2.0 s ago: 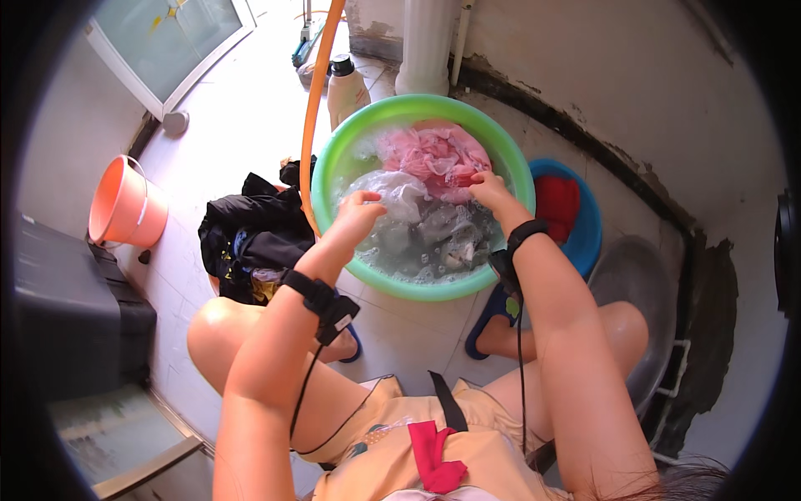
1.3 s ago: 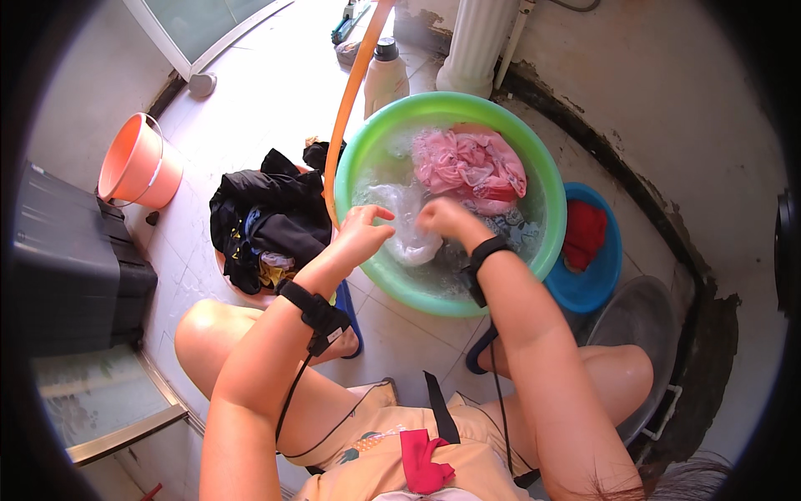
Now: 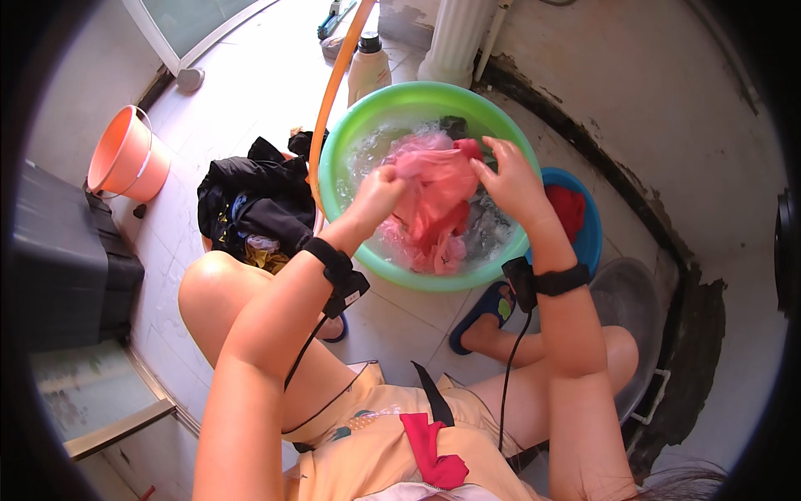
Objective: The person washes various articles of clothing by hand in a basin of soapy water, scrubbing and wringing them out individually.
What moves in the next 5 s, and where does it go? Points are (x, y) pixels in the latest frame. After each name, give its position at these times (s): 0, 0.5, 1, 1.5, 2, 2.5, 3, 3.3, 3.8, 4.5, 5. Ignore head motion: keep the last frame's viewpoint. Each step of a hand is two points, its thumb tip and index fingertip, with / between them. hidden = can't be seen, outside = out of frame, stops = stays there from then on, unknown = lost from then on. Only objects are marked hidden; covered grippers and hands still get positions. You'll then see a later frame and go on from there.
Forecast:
pink strawberry-print top with red straps: (437, 198) (381, 179) (439, 139) (418, 184) (432, 185) (449, 205) (485, 80) (459, 169) (446, 201) (457, 197) (455, 185)
left hand: (408, 181)/(415, 174) (340, 95)/(354, 94) (333, 88)/(340, 84) (365, 150)/(355, 144) (407, 169)/(404, 161) (326, 172)/(322, 168) outside (465, 123)/(464, 126) (399, 176)/(412, 168) (428, 204)/(426, 202) (377, 197)/(364, 195)
right hand: (472, 164)/(478, 151) (418, 217)/(416, 205) (559, 117)/(558, 113) (469, 181)/(473, 164) (447, 225)/(435, 210) (515, 184)/(517, 181) (673, 66)/(671, 54) (544, 129)/(542, 129) (409, 236)/(409, 227) (450, 237)/(447, 230) (501, 184)/(504, 180)

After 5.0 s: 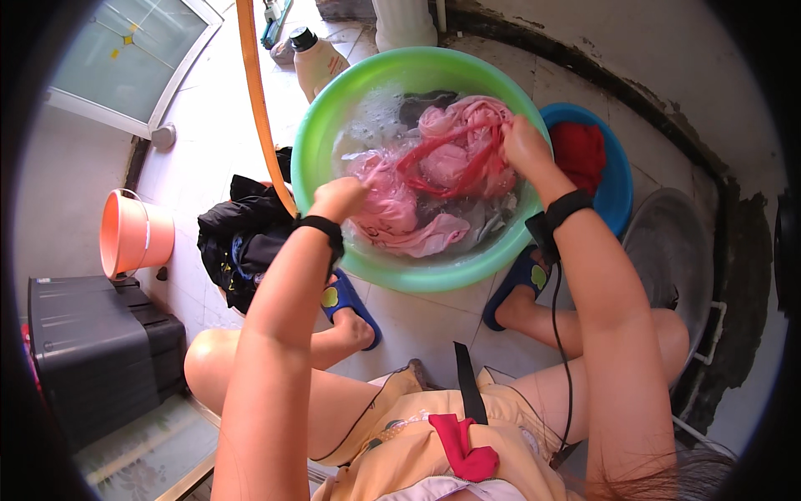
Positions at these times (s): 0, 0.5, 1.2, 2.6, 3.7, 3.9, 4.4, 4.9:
pink strawberry-print top with red straps: (453, 153) (464, 141) (452, 175) (455, 159) (474, 171) (467, 161) (444, 154) (438, 156)
left hand: (369, 195)/(357, 195) (456, 221)/(457, 206) (427, 220)/(410, 229) (405, 181)/(406, 171) (290, 96)/(300, 98) (250, 56)/(269, 54) (428, 186)/(427, 189) (427, 214)/(415, 212)
right hand: (502, 139)/(505, 133) (481, 180)/(482, 172) (469, 181)/(468, 166) (439, 213)/(430, 209) (589, 101)/(585, 101) (643, 44)/(626, 46) (470, 152)/(471, 148) (454, 200)/(452, 195)

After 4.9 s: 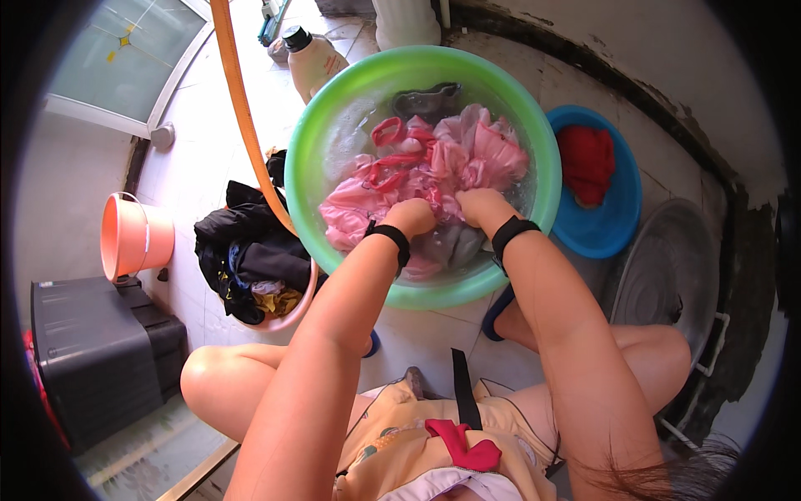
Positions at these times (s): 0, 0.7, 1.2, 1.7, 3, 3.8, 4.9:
pink strawberry-print top with red straps: (451, 160) (450, 136) (453, 146) (433, 157) (426, 149) (394, 171) (430, 151)
left hand: (436, 220)/(424, 216) outside/(201, 12) (298, 47)/(308, 52) (438, 185)/(431, 172) (326, 113)/(334, 105) (221, 124)/(222, 111) (433, 185)/(432, 177)
right hand: (465, 207)/(463, 201) outside outside (475, 176)/(476, 147) (522, 109)/(529, 102) (528, 152)/(524, 134) (466, 176)/(463, 169)

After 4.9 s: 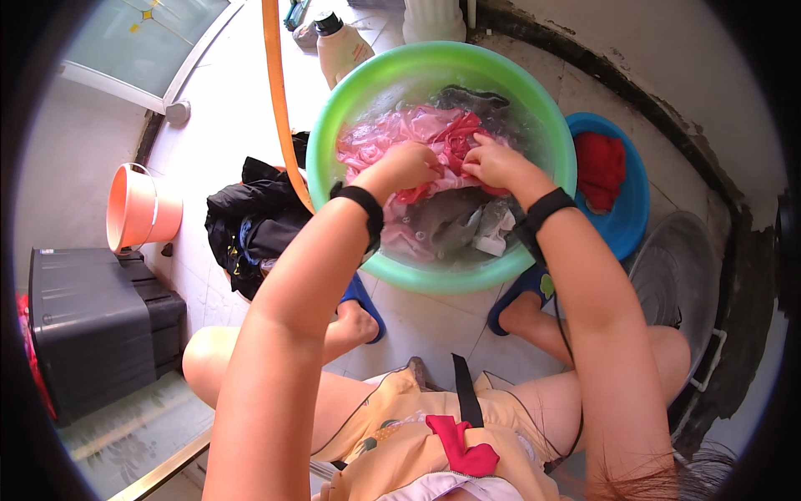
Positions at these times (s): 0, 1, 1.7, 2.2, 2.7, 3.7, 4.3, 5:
pink strawberry-print top with red straps: (432, 144) (428, 160) (443, 170) (433, 155) (430, 171) (433, 147) (440, 169) (352, 142)
left hand: (434, 178)/(433, 170) outside (370, 114)/(365, 113) (421, 204)/(424, 196) (381, 127)/(380, 129) (412, 196)/(411, 193) (435, 87)/(422, 53) unknown

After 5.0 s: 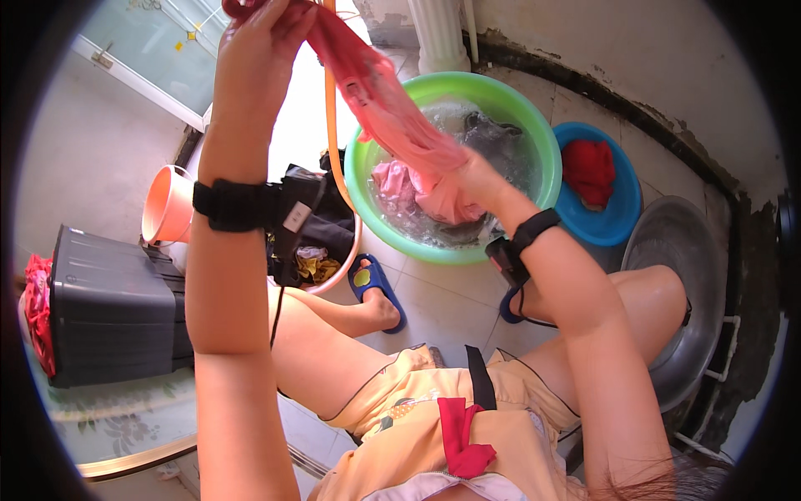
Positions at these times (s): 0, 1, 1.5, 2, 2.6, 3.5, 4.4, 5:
pink strawberry-print top with red straps: (398, 119) (437, 195) (417, 170) (443, 189) (438, 214) (469, 138) (449, 184) (448, 178)
left hand: outside (432, 222)/(432, 222) (426, 161)/(454, 178) (422, 204)/(430, 176) (424, 226)/(431, 220) (432, 120)/(433, 103) (430, 170)/(444, 163) (429, 160)/(441, 148)
right hand: (430, 164)/(429, 144) (465, 227)/(459, 221) (404, 169)/(396, 143) (471, 178)/(464, 164) (461, 201)/(463, 193) (529, 136)/(516, 129) (469, 166)/(469, 170) (485, 150)/(458, 144)

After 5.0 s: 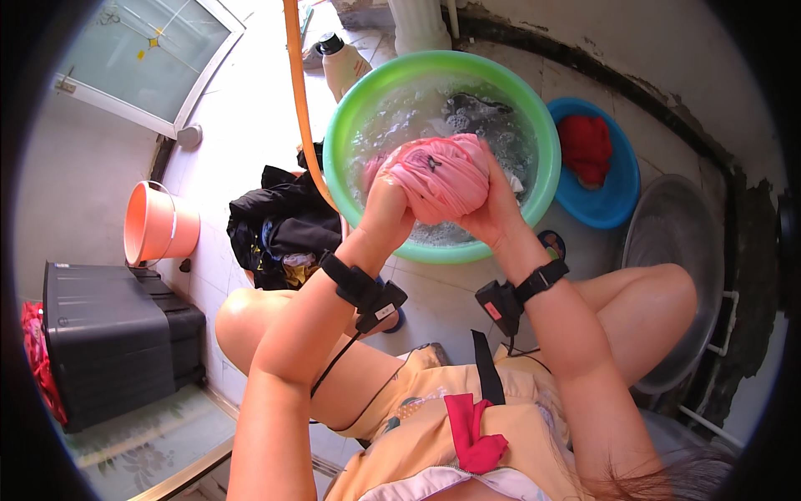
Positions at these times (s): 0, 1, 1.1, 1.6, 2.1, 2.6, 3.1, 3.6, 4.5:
pink strawberry-print top with red straps: (438, 175) (451, 193) (442, 192) (419, 169) (403, 211) (430, 249) (441, 204) (587, 168) (587, 168)
light pink garment: (374, 170) (374, 170) (374, 170) (374, 170) (374, 170) (374, 170) (374, 170) (405, 184) (459, 185)
left hand: (415, 156)/(428, 140) (452, 169)/(447, 161) (433, 158)/(432, 156) (409, 143)/(430, 145) (419, 170)/(433, 173) (462, 230)/(448, 240) (437, 188)/(440, 203) (375, 191)/(376, 182) (396, 188)/(400, 183)
right hand: (478, 141)/(446, 135) (466, 161)/(454, 160) (457, 163)/(461, 157) (409, 171)/(420, 156) (401, 251)/(407, 245) (417, 309)/(417, 306) (453, 245)/(454, 238) (483, 170)/(489, 156) (522, 144)/(520, 143)

